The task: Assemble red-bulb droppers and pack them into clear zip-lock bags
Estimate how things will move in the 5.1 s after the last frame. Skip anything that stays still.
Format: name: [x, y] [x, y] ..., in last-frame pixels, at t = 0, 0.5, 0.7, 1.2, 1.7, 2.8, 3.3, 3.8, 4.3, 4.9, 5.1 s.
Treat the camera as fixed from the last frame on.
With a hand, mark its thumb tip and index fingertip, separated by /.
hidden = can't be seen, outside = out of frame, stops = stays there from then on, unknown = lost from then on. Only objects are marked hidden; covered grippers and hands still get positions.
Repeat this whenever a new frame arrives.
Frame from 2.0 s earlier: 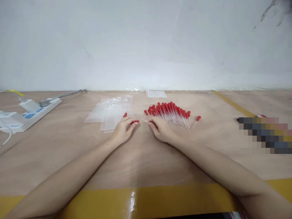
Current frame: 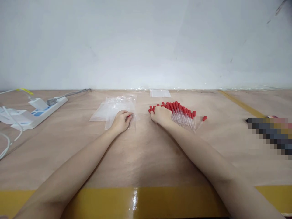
red rubber bulb: [126, 114] [125, 113] [125, 114] [141, 123] [144, 127] [143, 129] hidden hidden hidden hidden hidden
clear dropper tube: [135, 123] [134, 124] [140, 121] [152, 122] [152, 127] [151, 129] hidden hidden hidden hidden hidden
clear zip-lock bag: hidden hidden hidden hidden hidden [123, 115] [124, 113] [126, 120] [145, 138] stops
left hand: [131, 117]/[133, 115] [127, 115]/[125, 111] [126, 115]/[127, 113] [145, 124]/[145, 122] [145, 128]/[146, 129] [147, 131]/[148, 128] [131, 118]/[130, 119] [130, 119]/[134, 118] [140, 146]/[145, 130] [140, 148]/[145, 132] [133, 144]/[139, 130]
right hand: [152, 111]/[155, 113] [131, 124]/[138, 121] [143, 123]/[146, 123] [157, 124]/[154, 123] [156, 128]/[152, 128] [152, 127]/[152, 133] [166, 107]/[166, 111] [163, 111]/[166, 115] [159, 137]/[160, 136] [162, 154]/[150, 135] [164, 153]/[153, 135]

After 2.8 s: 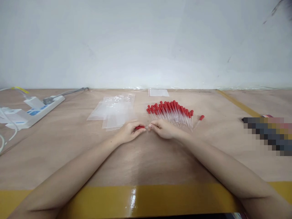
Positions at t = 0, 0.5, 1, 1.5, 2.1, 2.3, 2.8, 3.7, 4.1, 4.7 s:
clear zip-lock bag: [120, 114] [122, 112] [123, 119] [142, 136] [141, 137] [142, 136] [148, 138] [148, 139] [149, 139] [152, 134]
red-bulb dropper: hidden hidden hidden hidden hidden hidden [158, 109] [173, 127] [158, 138] [155, 134]
left hand: [145, 130]/[146, 127] [129, 117]/[129, 119] [128, 118]/[132, 117] [138, 145]/[143, 129] [138, 147]/[143, 131] [131, 143]/[137, 129] [134, 142]/[140, 133] [133, 150]/[140, 133] [135, 150]/[141, 131] [138, 140]/[143, 132]
right hand: [150, 127]/[150, 132] [164, 106]/[164, 110] [161, 110]/[164, 114] [157, 136]/[158, 135] [159, 153]/[148, 134] [161, 151]/[151, 133] [156, 106]/[158, 106] [180, 115]/[184, 116] [167, 133]/[169, 130] [163, 129]/[162, 130]

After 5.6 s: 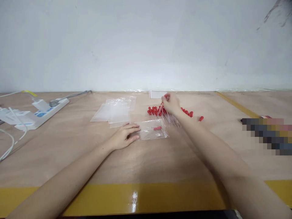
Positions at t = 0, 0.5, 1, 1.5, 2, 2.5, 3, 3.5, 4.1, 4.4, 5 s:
red-bulb dropper: [162, 104] [167, 122] [154, 128] [151, 131] stops
red-bulb dropper: hidden hidden hidden [167, 110] [166, 104] [170, 121] [154, 128] [151, 128] stops
red-bulb dropper: hidden hidden hidden hidden hidden hidden hidden hidden [170, 105] [178, 118] [174, 128]
right hand: [163, 97]/[164, 97] [175, 115]/[178, 117] [160, 128]/[162, 125] [164, 107]/[164, 107] [165, 100]/[166, 98] [175, 114]/[180, 115] [162, 126]/[164, 124] [169, 114]/[165, 113] [168, 99]/[168, 98] [184, 105]/[187, 107] [179, 120]/[181, 121]

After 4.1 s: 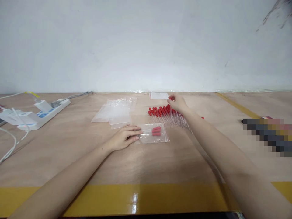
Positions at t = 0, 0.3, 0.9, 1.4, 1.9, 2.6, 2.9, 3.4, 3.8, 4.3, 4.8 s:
red-bulb dropper: [171, 106] [179, 118] [174, 129] [162, 131] [152, 133] stops
red-bulb dropper: hidden hidden hidden hidden hidden [170, 109] [180, 107] [166, 122] [158, 125] [152, 125] [150, 124]
right hand: [168, 100]/[168, 99] [184, 106]/[187, 108] [180, 120]/[182, 121] [169, 126]/[173, 127] [163, 132]/[164, 130] [166, 106]/[167, 105] [182, 99]/[185, 98] [172, 115]/[177, 117] [163, 125]/[163, 123] [161, 124]/[160, 123] [161, 122]/[157, 124]

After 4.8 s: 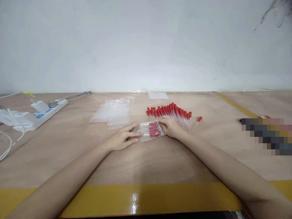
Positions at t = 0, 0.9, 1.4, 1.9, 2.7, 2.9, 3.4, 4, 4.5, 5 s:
clear zip-lock bag: [150, 131] [147, 132] [148, 118] [133, 109] stops
red-bulb dropper: [149, 135] [148, 137] [146, 122] hidden hidden hidden hidden hidden hidden hidden
red-bulb dropper: [148, 130] [147, 131] [149, 118] hidden hidden hidden hidden hidden hidden hidden
red-bulb dropper: [148, 127] [146, 128] [150, 116] hidden hidden hidden hidden hidden hidden hidden
red-bulb dropper: [149, 132] [147, 134] [148, 120] hidden hidden hidden hidden hidden hidden hidden
red-bulb dropper: [148, 124] [146, 125] [151, 113] hidden hidden hidden hidden hidden hidden hidden
clear zip-lock bag: [117, 113] [117, 113] [117, 113] [122, 119] [136, 135] [138, 135] [140, 132] [141, 131] [140, 132] [143, 133]
red-bulb dropper: hidden hidden hidden hidden [153, 110] [155, 108] [162, 120] [149, 128] [142, 132] [143, 134]
left hand: [137, 140]/[143, 134] [147, 128]/[143, 126] [118, 113]/[111, 110] unknown
right hand: [159, 122]/[155, 124] [160, 121]/[156, 120] [156, 114]/[157, 113] [140, 113]/[139, 113] [151, 109]/[151, 108] [155, 101]/[156, 99] [169, 111]/[172, 111] [155, 130]/[158, 126] [150, 133]/[152, 131] [151, 109]/[151, 111]

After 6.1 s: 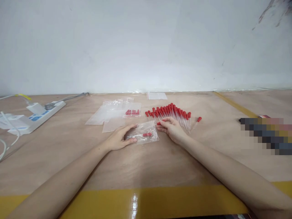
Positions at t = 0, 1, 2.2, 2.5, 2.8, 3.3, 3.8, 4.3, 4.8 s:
red-bulb dropper: [153, 125] [142, 134] stops
red-bulb dropper: hidden [148, 117] [164, 121] [163, 124] [152, 128] [142, 132] stops
red-bulb dropper: hidden hidden hidden hidden hidden hidden [156, 110] [164, 120] [156, 126]
left hand: [136, 140]/[138, 126] [136, 141]/[134, 134] [136, 142]/[139, 133] [136, 141]/[140, 129] stops
right hand: [160, 121]/[164, 121] [147, 116]/[147, 114] [164, 119]/[169, 117] [163, 121]/[167, 119] [156, 129]/[157, 124] [156, 121]/[154, 117] [154, 106]/[155, 104] [170, 111]/[175, 112] [163, 120]/[167, 120]

